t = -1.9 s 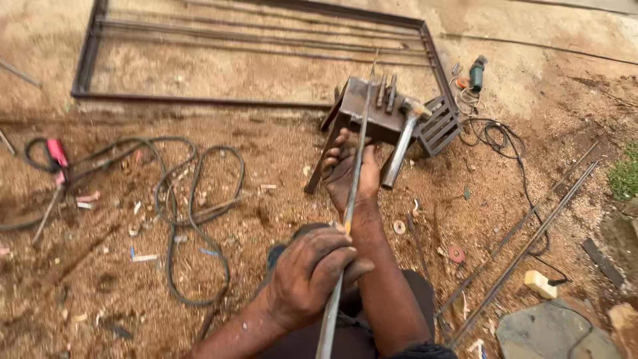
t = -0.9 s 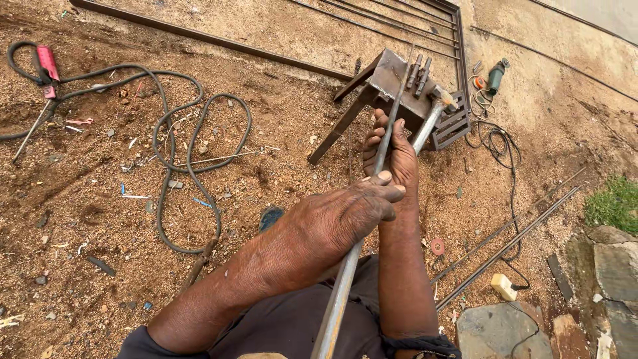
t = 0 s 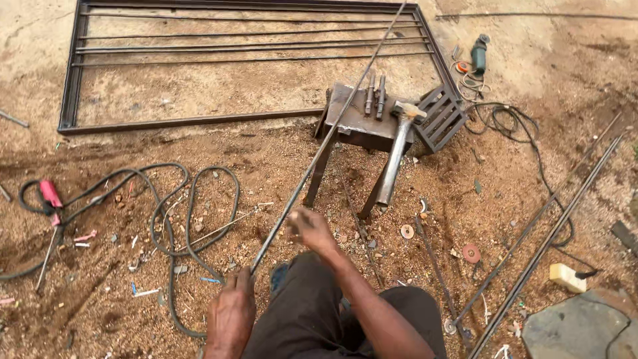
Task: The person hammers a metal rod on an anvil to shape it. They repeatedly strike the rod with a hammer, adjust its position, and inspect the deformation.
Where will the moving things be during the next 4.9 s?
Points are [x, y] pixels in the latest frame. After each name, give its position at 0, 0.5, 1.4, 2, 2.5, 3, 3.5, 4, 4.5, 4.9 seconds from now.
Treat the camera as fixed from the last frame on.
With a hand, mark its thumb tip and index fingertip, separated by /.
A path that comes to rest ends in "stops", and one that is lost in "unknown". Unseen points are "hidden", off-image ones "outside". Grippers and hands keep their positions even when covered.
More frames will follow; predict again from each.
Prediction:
long thin square steel rod: [324, 145] [325, 147] [331, 124] [348, 122] [348, 123] [342, 130] [344, 171] [329, 203] [341, 215] [342, 213]
steel-handled hammer: [399, 148] [398, 148] [382, 155] [382, 157] [390, 145] [390, 138] stops
left hand: [248, 282]/[244, 274] [231, 297]/[230, 293] [256, 248]/[256, 246] [347, 133]/[337, 129] [342, 138]/[335, 125] [331, 157]/[322, 139] [336, 294]/[326, 271] [340, 344]/[327, 314] outside outside
right hand: [298, 212]/[298, 207] [384, 157]/[385, 159] [373, 173]/[376, 173] [373, 168]/[366, 176] [386, 154]/[374, 165] [371, 131]/[354, 136] [352, 153]/[338, 159] [352, 207]/[303, 218] [349, 183]/[334, 182] [354, 167]/[341, 161]

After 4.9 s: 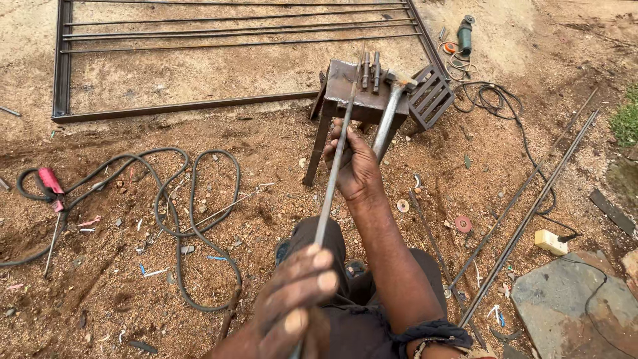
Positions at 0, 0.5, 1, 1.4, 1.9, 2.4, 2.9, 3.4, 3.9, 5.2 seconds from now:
long thin square steel rod: [339, 155] [346, 159] [346, 154] [343, 158] [338, 150] [350, 142] [349, 136] [350, 144] [333, 150] [283, 142]
steel-handled hammer: [388, 116] [388, 116] [388, 116] [388, 116] [388, 116] [388, 116] [388, 116] [388, 116] [388, 116] [368, 109]
left hand: [312, 350]/[296, 309] [361, 238]/[350, 239] [361, 237]/[340, 234] [356, 235]/[335, 232] [337, 228]/[321, 232] [366, 253]/[348, 234] [380, 270]/[354, 265] [366, 274]/[360, 262] [338, 266]/[335, 249] [218, 271]/[216, 265]
right hand: [349, 129]/[338, 124] [353, 128]/[340, 126] [359, 128]/[342, 128] [355, 132]/[337, 129] [346, 137]/[329, 137] [358, 146]/[341, 135] [370, 142]/[347, 130] [368, 136]/[343, 124] [348, 143]/[328, 134] [363, 134]/[379, 127]

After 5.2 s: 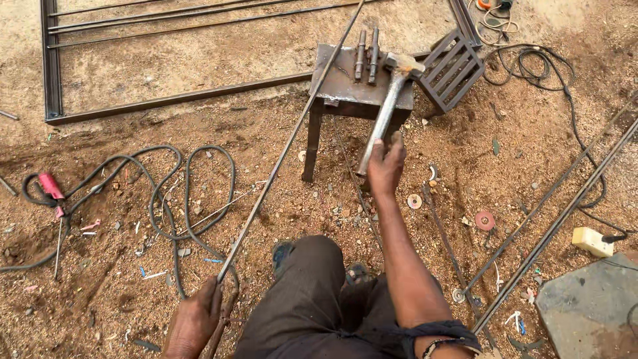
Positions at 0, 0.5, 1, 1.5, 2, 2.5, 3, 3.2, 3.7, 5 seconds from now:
long thin square steel rod: [289, 145] [302, 145] [319, 146] [343, 136] [324, 125] [315, 127] [309, 127] [310, 129] [310, 134] [400, 206]
steel-handled hammer: [386, 110] [405, 108] [405, 108] [405, 108] [405, 108] [409, 114] [377, 73] [394, 60] [375, 87] [402, 119]
left hand: [217, 289]/[217, 280] [211, 291]/[210, 278] [267, 209]/[261, 203] [327, 159]/[326, 169] [308, 151]/[310, 163] [298, 145]/[294, 154] [295, 148]/[294, 157] [295, 146]/[295, 158] [289, 161]/[288, 173] [356, 225]/[337, 236]
right hand: [379, 140]/[399, 130] [371, 120]/[378, 113] [308, 164]/[303, 164] [308, 189]/[301, 188] [410, 143]/[422, 138] [395, 137]/[400, 132] [375, 112]/[388, 94] [385, 93]/[400, 80] [365, 117]/[376, 108] [444, 199]/[450, 179]

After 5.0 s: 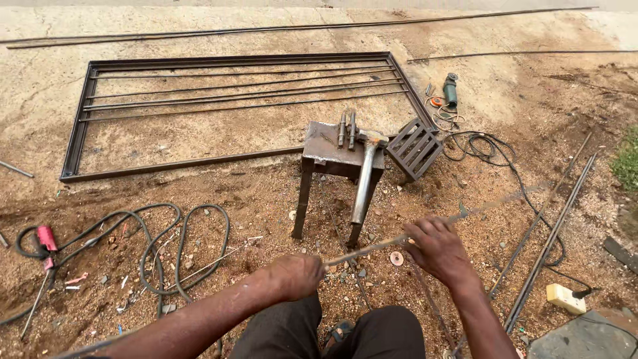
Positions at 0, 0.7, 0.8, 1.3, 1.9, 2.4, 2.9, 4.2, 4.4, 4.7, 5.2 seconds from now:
long thin square steel rod: [364, 251] [336, 202] [349, 193] [360, 234] [327, 218] [326, 214] [306, 236] [262, 254] [266, 247] [258, 244] [255, 240]
left hand: [325, 268]/[308, 281] [382, 312]/[362, 299] [386, 303]/[361, 294] [351, 279]/[344, 262] [318, 255]/[329, 261] [324, 263]/[339, 264] [287, 275]/[286, 254] outside outside outside outside/[177, 334]
right hand: [401, 244]/[404, 228] outside outside [369, 273]/[357, 279] [330, 194]/[323, 195] [335, 194]/[325, 199] [315, 213]/[309, 215] [301, 210]/[265, 213] [307, 209]/[274, 208] [297, 208]/[273, 205] [288, 203]/[276, 202]

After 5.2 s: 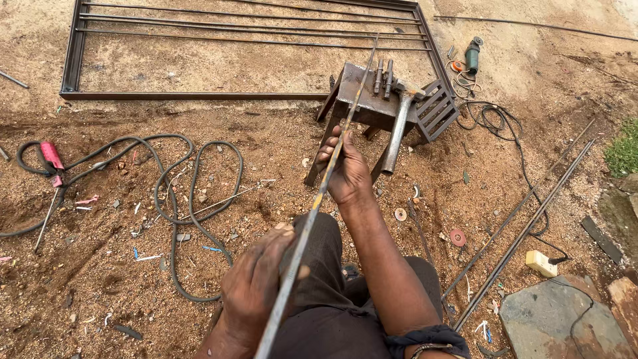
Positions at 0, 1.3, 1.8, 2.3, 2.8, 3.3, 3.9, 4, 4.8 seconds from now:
long thin square steel rod: [334, 160] [331, 115] [332, 122] [334, 121] [336, 113] [332, 125] [334, 123] [333, 122] [331, 115]
steel-handled hammer: [399, 128] [401, 125] [380, 100] [380, 94] [392, 98] [418, 78] [397, 86] [378, 98] [400, 126]
left hand: [312, 258]/[289, 230] [298, 161]/[296, 165] [293, 169]/[291, 169] [281, 188]/[279, 184] [278, 194]/[276, 196] [306, 164]/[315, 172] [285, 185]/[293, 197] [283, 190]/[290, 201] [280, 182]/[281, 196]
right hand: [350, 132]/[336, 131] [386, 141]/[393, 143] [376, 123]/[382, 124] [375, 121]/[385, 118] [384, 126]/[393, 125] [398, 116]/[408, 114] [385, 116]/[396, 111] [379, 123]/[390, 119] [392, 135]/[384, 143]

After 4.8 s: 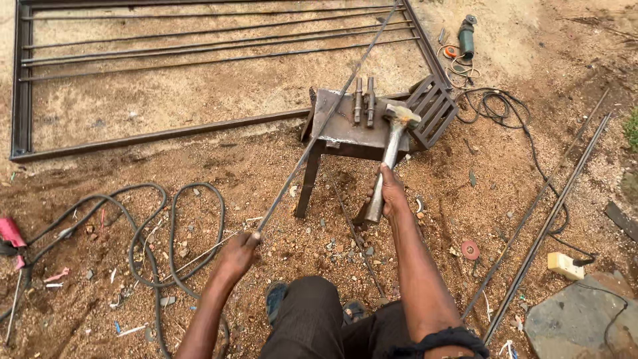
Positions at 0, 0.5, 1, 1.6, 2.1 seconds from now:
long thin square steel rod: [309, 148] [317, 160] [280, 188] [315, 223] [319, 208]
left hand: [256, 235]/[259, 248] [313, 198]/[319, 169] [251, 269]/[230, 247] outside outside
right hand: [381, 165]/[373, 172] [345, 171]/[310, 164] [289, 172]/[279, 171] [337, 175]/[313, 171] [332, 177]/[317, 174]

